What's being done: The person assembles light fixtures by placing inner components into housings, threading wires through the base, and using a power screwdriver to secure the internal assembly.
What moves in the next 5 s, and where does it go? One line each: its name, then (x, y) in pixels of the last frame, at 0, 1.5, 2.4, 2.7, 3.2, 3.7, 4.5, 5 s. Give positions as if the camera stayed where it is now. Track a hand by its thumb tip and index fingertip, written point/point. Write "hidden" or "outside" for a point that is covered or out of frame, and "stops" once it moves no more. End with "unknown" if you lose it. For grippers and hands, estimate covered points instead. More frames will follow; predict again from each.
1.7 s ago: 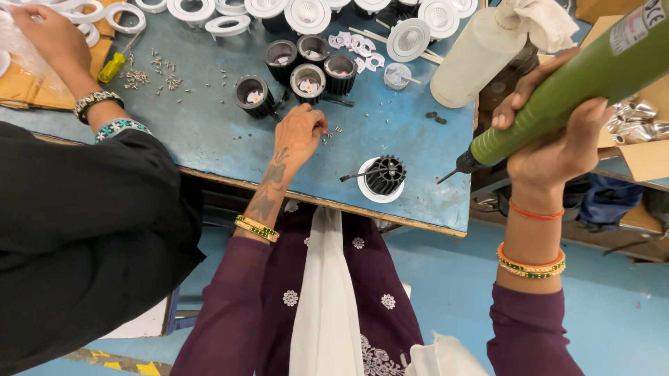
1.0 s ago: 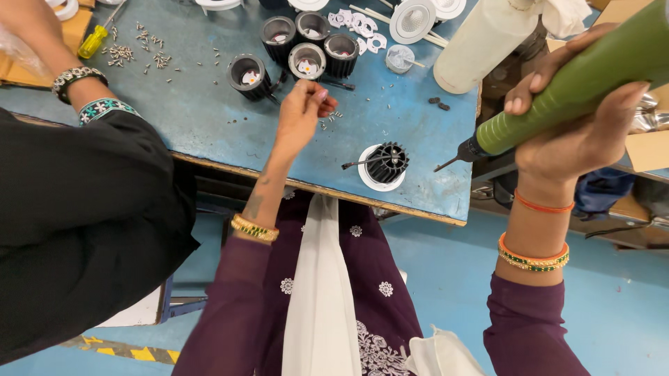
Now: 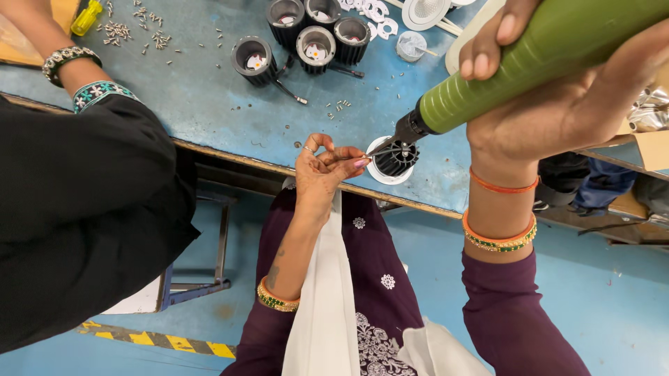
green power screwdriver: (528, 57) (587, 63) (618, 70) (625, 73) (628, 75) (576, 74) (545, 76) (544, 76)
small metal screw: (367, 157) (426, 144) hidden hidden hidden hidden hidden hidden
left hand: (359, 160)/(334, 148) (396, 156)/(383, 115) (404, 153)/(387, 130) (407, 140)/(381, 128) (430, 140)/(406, 138) (398, 117)/(403, 136) stops
right hand: (665, 66)/(530, 38) outside/(609, 33) outside/(647, 46) outside/(645, 50) outside/(662, 40) (620, 99)/(546, 55) (554, 111)/(497, 66) (548, 110)/(493, 65)

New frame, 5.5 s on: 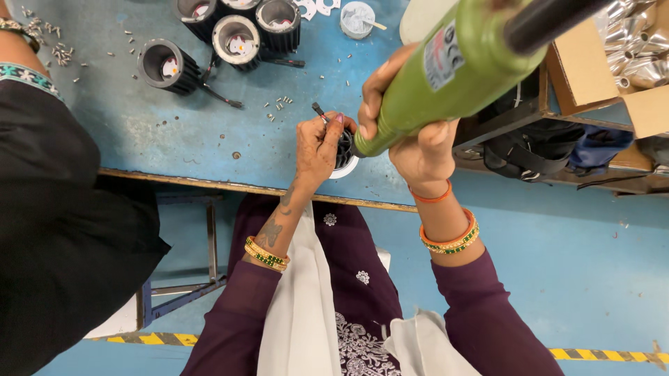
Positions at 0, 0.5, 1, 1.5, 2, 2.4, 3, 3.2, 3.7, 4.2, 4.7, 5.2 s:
green power screwdriver: (434, 84) (465, 79) (435, 115) (556, 98) outside outside stops
assembled black and white downlight: (343, 153) (347, 150) (347, 158) (346, 165) (334, 161) (308, 143) (338, 169) (340, 171) (344, 178) (338, 182) (196, 102) outside
left hand: (339, 114)/(353, 128) (342, 114)/(356, 129) (349, 115)/(360, 128) (362, 127)/(364, 139) (355, 159)/(328, 121) (279, 140)/(300, 134) (301, 144)/(328, 146) (309, 149)/(334, 152) (308, 155)/(335, 150) (329, 175)/(329, 147) (197, 109)/(174, 71) outside
right hand: (439, 135)/(388, 78) (454, 143)/(401, 90) (449, 138)/(407, 75) (612, 92)/(540, 28) (515, 78)/(595, 21) (371, 146)/(385, 120) (349, 148)/(362, 144) (371, 124)/(378, 149) (374, 150)/(370, 147) (375, 160)/(367, 157) (371, 138)/(367, 142) (359, 133)/(362, 136)

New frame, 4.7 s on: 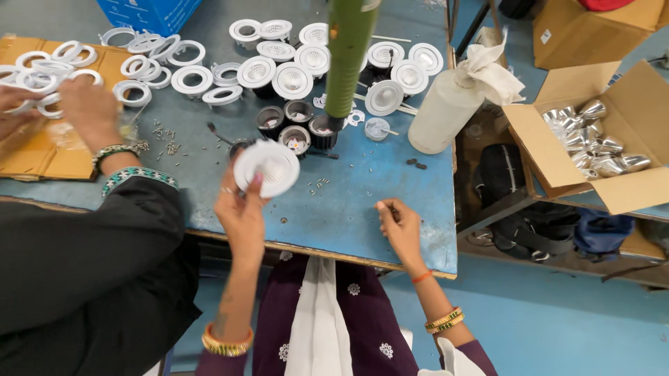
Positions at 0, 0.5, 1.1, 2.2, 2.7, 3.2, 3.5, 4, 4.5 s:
assembled black and white downlight: (267, 169) (251, 86) (345, 86) (343, 81) stops
white trim ring: (222, 96) (222, 96) (222, 96) hidden (233, 108) stops
white trim ring: (192, 79) (192, 79) (192, 79) (192, 79) (192, 79) (198, 82) (181, 64) (193, 138) (228, 189)
left hand: (261, 176)/(250, 153) (241, 87)/(230, 67) (339, 79)/(330, 66) (239, 87)/(236, 76) (234, 107)/(228, 104) (205, 96)/(205, 80) (200, 87)/(191, 73) (221, 151)/(202, 142) (240, 209)/(234, 193)

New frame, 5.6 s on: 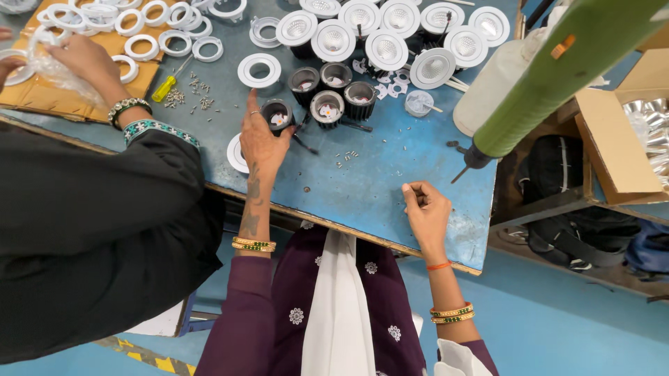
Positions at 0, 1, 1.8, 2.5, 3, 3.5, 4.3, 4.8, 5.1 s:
black finned housing with wire: (277, 117) (380, 191) (393, 175) (396, 178) (402, 178) (402, 180) (389, 187) (397, 194) (401, 194)
silver reflector cup: hidden hidden hidden hidden outside (574, 158) (604, 148) (623, 142) (441, 197)
left hand: (293, 129)/(250, 89) (404, 212)/(379, 166) (425, 186)/(409, 151) (426, 189)/(413, 151) (429, 187)/(416, 151) (423, 196)/(405, 152) (408, 201)/(389, 163) (405, 212)/(388, 174) (405, 213)/(390, 174)
right hand: (406, 185)/(405, 189) (445, 182)/(442, 186) (642, 147)/(661, 140) (637, 147)/(656, 141) outside (583, 181)/(600, 154) outside (595, 186)/(609, 161) (442, 213)/(445, 173)

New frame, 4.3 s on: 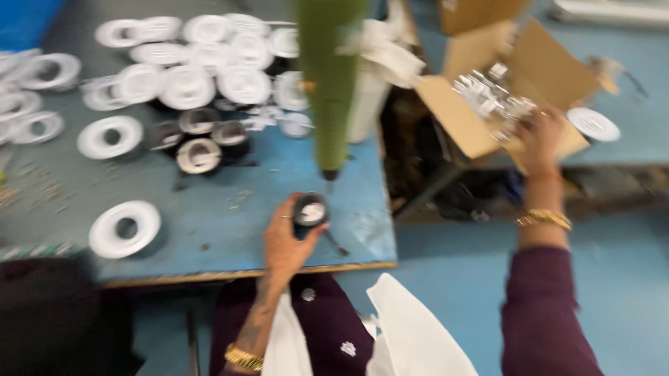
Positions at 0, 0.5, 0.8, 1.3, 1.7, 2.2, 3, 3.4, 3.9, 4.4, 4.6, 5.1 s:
white trim ring: (124, 229) (124, 229) (124, 229) (124, 229) (124, 229) (124, 229) (124, 229) (124, 229) (124, 229) (124, 229) (124, 229) (159, 211)
black finned housing with wire: (309, 213) (312, 223) (314, 224) (320, 223) (322, 218) (322, 218) (323, 218) (319, 220) (319, 214) (333, 211) (349, 205) (368, 195)
silver reflector cup: (463, 140) (476, 131) (351, 218) (327, 223) (323, 219) (324, 218) (324, 217) (320, 219) (322, 212) (331, 208) (344, 205) (365, 194)
left hand: (327, 225)/(298, 194) (327, 237)/(301, 205) (327, 239)/(302, 206) (334, 235)/(316, 202) (331, 231)/(315, 198) (332, 231)/(315, 197) (333, 232)/(316, 198) (328, 232)/(315, 197) (332, 228)/(308, 195) (343, 234)/(316, 192) (296, 228)/(268, 199) (182, 227)/(157, 205)
right hand: (522, 114)/(534, 104) (468, 171)/(473, 147) (355, 232)/(348, 194) (336, 239)/(319, 210) (332, 239)/(315, 211) (331, 235)/(317, 212) (324, 236)/(319, 203) (317, 238)/(320, 204) (336, 219)/(343, 191) (360, 206)/(338, 200) (372, 204)/(354, 195) (391, 198)/(373, 187)

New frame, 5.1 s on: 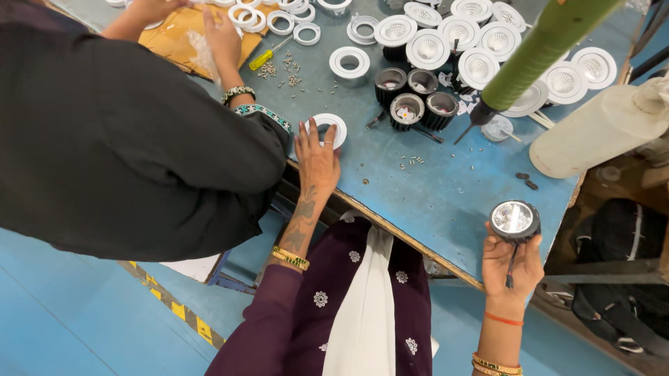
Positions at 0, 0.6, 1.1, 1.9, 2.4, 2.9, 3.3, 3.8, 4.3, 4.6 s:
white trim ring: (326, 132) (429, 191) (465, 210) (461, 210) (457, 217) (461, 219) (459, 211) (465, 211) (477, 208) (478, 207)
black finned housing with wire: (514, 220) (510, 218) (516, 221) (489, 212) (474, 210) (465, 207) (462, 202) (454, 206) stops
left hand: (335, 153)/(332, 126) (417, 184)/(425, 172) (461, 245)/(464, 187) (461, 240)/(458, 187) (459, 240)/(460, 186) (458, 238)/(457, 184) (440, 244)/(437, 203) (452, 225)/(468, 183) (451, 223)/(474, 186) (454, 223)/(475, 186)
right hand: (541, 237)/(524, 215) (537, 234)/(519, 211) (544, 237)/(526, 214) (485, 219)/(504, 194) (460, 225)/(478, 189) (497, 227)/(505, 204) (470, 229)/(481, 208) (463, 234)/(478, 198) (439, 232)/(495, 192) (440, 231)/(496, 192)

